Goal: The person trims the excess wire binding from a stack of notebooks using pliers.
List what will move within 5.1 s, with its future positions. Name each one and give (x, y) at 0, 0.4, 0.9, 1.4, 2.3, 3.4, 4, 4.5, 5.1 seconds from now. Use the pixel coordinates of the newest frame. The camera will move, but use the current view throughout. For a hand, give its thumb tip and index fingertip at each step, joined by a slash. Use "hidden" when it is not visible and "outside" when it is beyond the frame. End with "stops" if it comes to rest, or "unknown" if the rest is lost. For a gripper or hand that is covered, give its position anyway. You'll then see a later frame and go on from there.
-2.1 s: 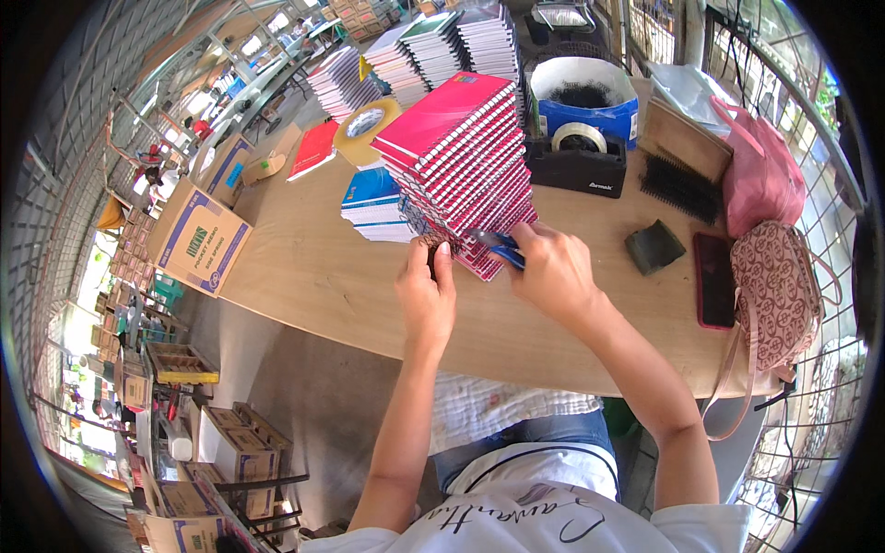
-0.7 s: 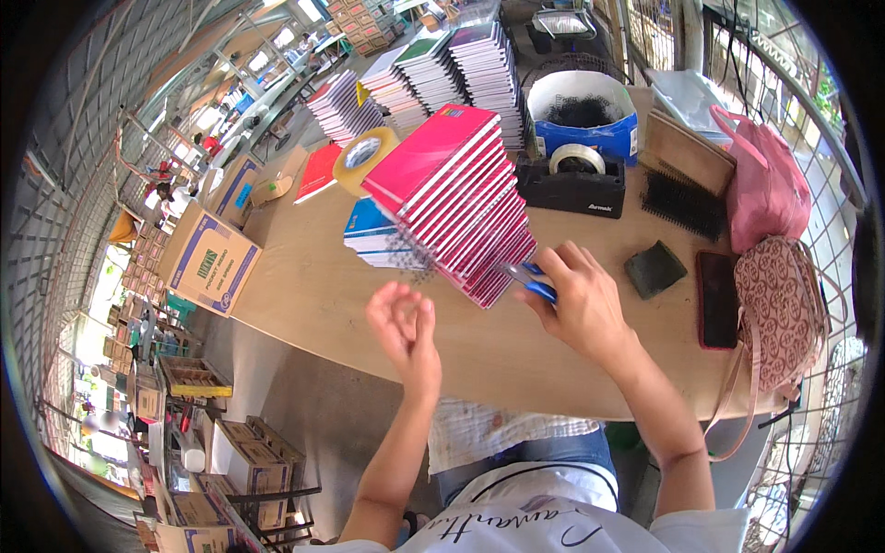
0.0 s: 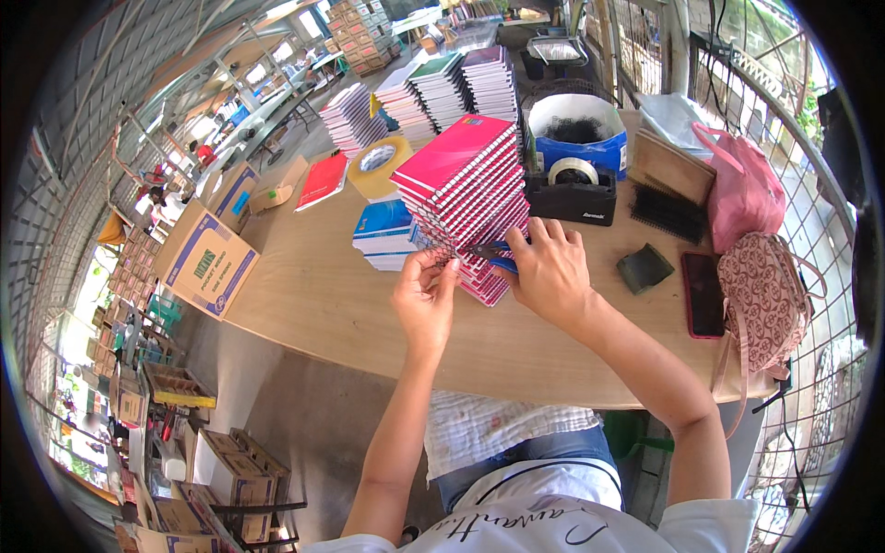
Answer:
blue-handled cutting pliers: (495, 253) (503, 251) (490, 250) (501, 242) (493, 236) (483, 238) (492, 236) (487, 232) (488, 227)
bunch of black wire clippings: (434, 261) (432, 263) (433, 262) (432, 260) (429, 254) (428, 251) (427, 251) (427, 243) (425, 240)
left hand: (454, 261)/(443, 252) (453, 261)/(443, 254) (451, 261)/(442, 255) (450, 261)/(443, 255) (443, 252)/(436, 244) (444, 251)/(434, 241) (440, 254)/(433, 242) (441, 247)/(432, 236) (436, 243)/(426, 226)
right hand: (501, 269)/(518, 240) (515, 262)/(527, 242) (499, 269)/(515, 233) (507, 259)/(528, 232) (507, 253)/(522, 224) (498, 256)/(516, 228) (514, 252)/(522, 232) (497, 254)/(519, 221) (494, 250)/(520, 215)

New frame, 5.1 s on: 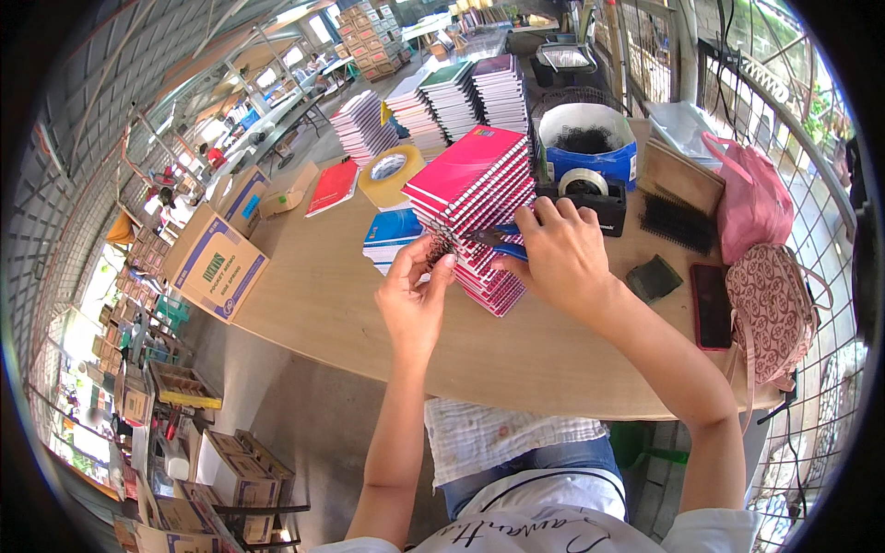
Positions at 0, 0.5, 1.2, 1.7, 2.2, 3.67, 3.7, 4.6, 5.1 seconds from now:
blue-handled cutting pliers: (498, 239) (498, 233) (487, 235) (490, 224) (498, 211) (678, 275) (663, 278) (487, 249) (505, 246)
left hand: (447, 255)/(437, 238) (444, 252)/(434, 238) (443, 248)/(436, 235) (448, 238)/(437, 216) (439, 234)/(432, 219) (572, 166)/(550, 103) (528, 151)/(508, 89) (500, 197)/(510, 140) (490, 213)/(508, 140)
right hand: (504, 263)/(530, 228) (507, 251)/(530, 222) (502, 255)/(523, 229) (503, 241)/(527, 215) (506, 232)/(528, 196) (693, 282)/(663, 250) (674, 285)/(650, 252) (481, 267)/(495, 228) (496, 269)/(508, 238)

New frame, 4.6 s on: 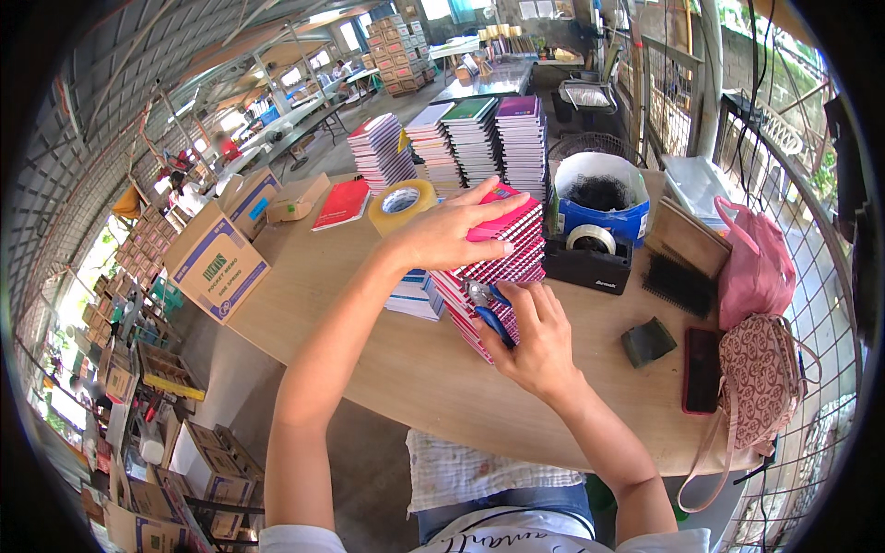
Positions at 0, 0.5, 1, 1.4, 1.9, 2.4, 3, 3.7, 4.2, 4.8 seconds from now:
blue-handled cutting pliers: (489, 307) (508, 307) (491, 312) (491, 318) (493, 317) (500, 342) (496, 342) (508, 337) (489, 325) (491, 326)
left hand: (510, 256)/(527, 197) (497, 270)/(524, 196) (489, 266)/(519, 198) (485, 265)/(519, 197) (487, 266)/(523, 197) (487, 265)/(524, 196) (486, 267)/(525, 197) (488, 290)/(512, 184) (474, 274)/(509, 185) (477, 271)/(511, 183)
right hand: (482, 324)/(501, 287) (497, 329)/(512, 298) (482, 329)/(501, 308) (486, 333)/(506, 303) (487, 331)/(501, 312) (489, 329)/(484, 333) (489, 336)/(486, 340) (501, 354)/(517, 324) (485, 342)/(501, 311) (485, 343)/(504, 314)

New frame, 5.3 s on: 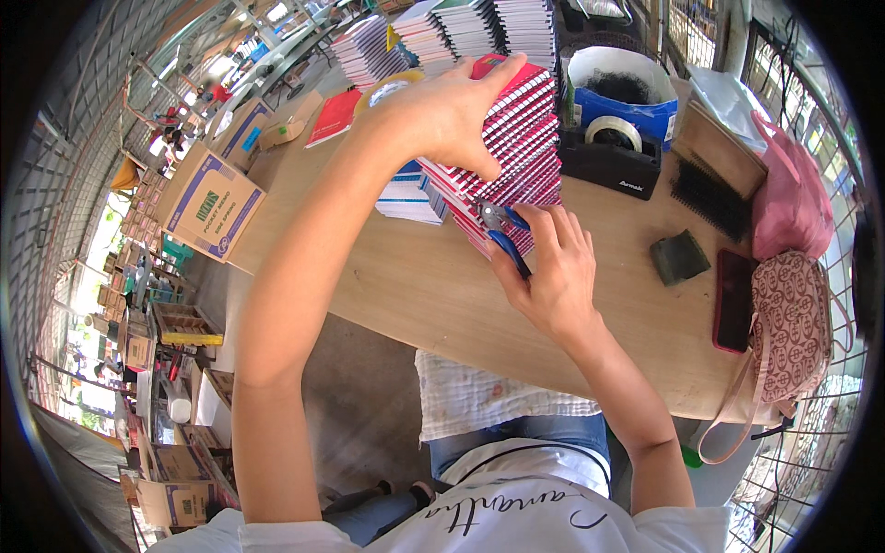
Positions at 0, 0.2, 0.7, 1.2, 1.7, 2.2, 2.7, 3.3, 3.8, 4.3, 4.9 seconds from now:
blue-handled cutting pliers: (501, 227) (497, 225) (510, 229) (504, 236) (512, 237) (515, 237) (524, 248) (515, 239) (509, 235) (507, 242) (513, 248)
left hand: (476, 160)/(516, 58) (476, 159)/(515, 57) (477, 157)/(517, 54) (478, 159)/(516, 55) (480, 162)/(521, 54) (482, 162)/(520, 55) (501, 165)/(531, 43) (490, 165)/(536, 56) (488, 166)/(533, 58) (487, 157)/(533, 54) (490, 151)/(528, 62)
right hand: (495, 248)/(519, 211) (492, 241)/(515, 212) (503, 249)/(527, 215) (498, 251)/(522, 224) (498, 248)/(511, 239) (503, 256)/(520, 237) (516, 265)/(537, 240) (507, 257)/(526, 231) (496, 247)/(513, 229) (503, 256)/(520, 230) (508, 262)/(526, 236)

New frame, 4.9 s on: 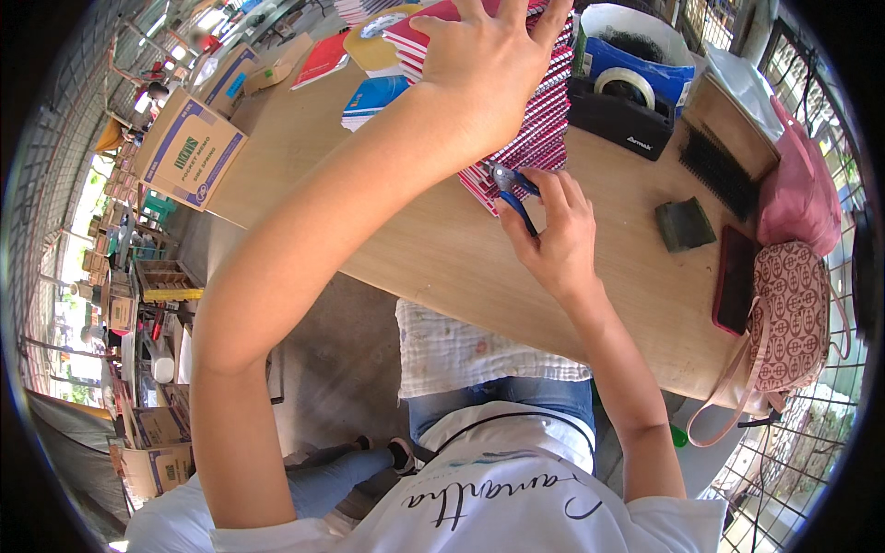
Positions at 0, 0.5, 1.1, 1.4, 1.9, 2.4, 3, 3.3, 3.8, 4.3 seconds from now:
blue-handled cutting pliers: (512, 189) (512, 193) (521, 197) (526, 222) (524, 197) (523, 203) (528, 208) stops
left hand: (494, 79)/outside (499, 78)/outside (505, 72)/outside (506, 76)/outside (508, 69)/outside (507, 74)/outside (517, 65)/outside (519, 68)/outside (523, 69)/outside unknown
right hand: (504, 205)/(527, 177) (504, 205)/(523, 185) (511, 212)/(532, 187) (512, 206)/(514, 204) (516, 208)/(533, 187) (517, 214)/(533, 191) (518, 210)/(520, 207) (517, 221)/(533, 192) (515, 217)/(527, 201) (519, 219)/(534, 201)

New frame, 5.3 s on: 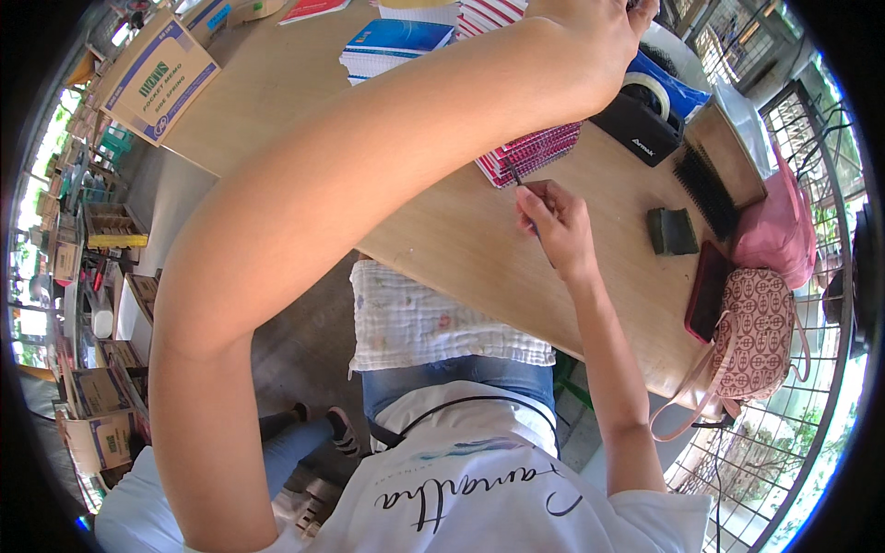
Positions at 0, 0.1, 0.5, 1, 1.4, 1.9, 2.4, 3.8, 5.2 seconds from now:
blue-handled cutting pliers: (524, 194) (530, 196) (526, 195) (529, 195) (524, 190) (523, 191) (533, 194) (536, 212) (526, 196)
left hand: (592, 49)/outside (592, 38)/outside (596, 35)/outside (581, 31)/outside (595, 35)/outside (596, 42)/outside (594, 49)/outside (510, 190)/(430, 107) (491, 174)/(434, 88)
right hand: (516, 192)/(517, 200) (518, 199)/(532, 191) (519, 207)/(535, 188) (516, 202)/(531, 190) (518, 203)/(534, 181) (519, 200)/(534, 180) (521, 205)/(537, 187) (531, 227)/(547, 203) (517, 209)/(532, 183)

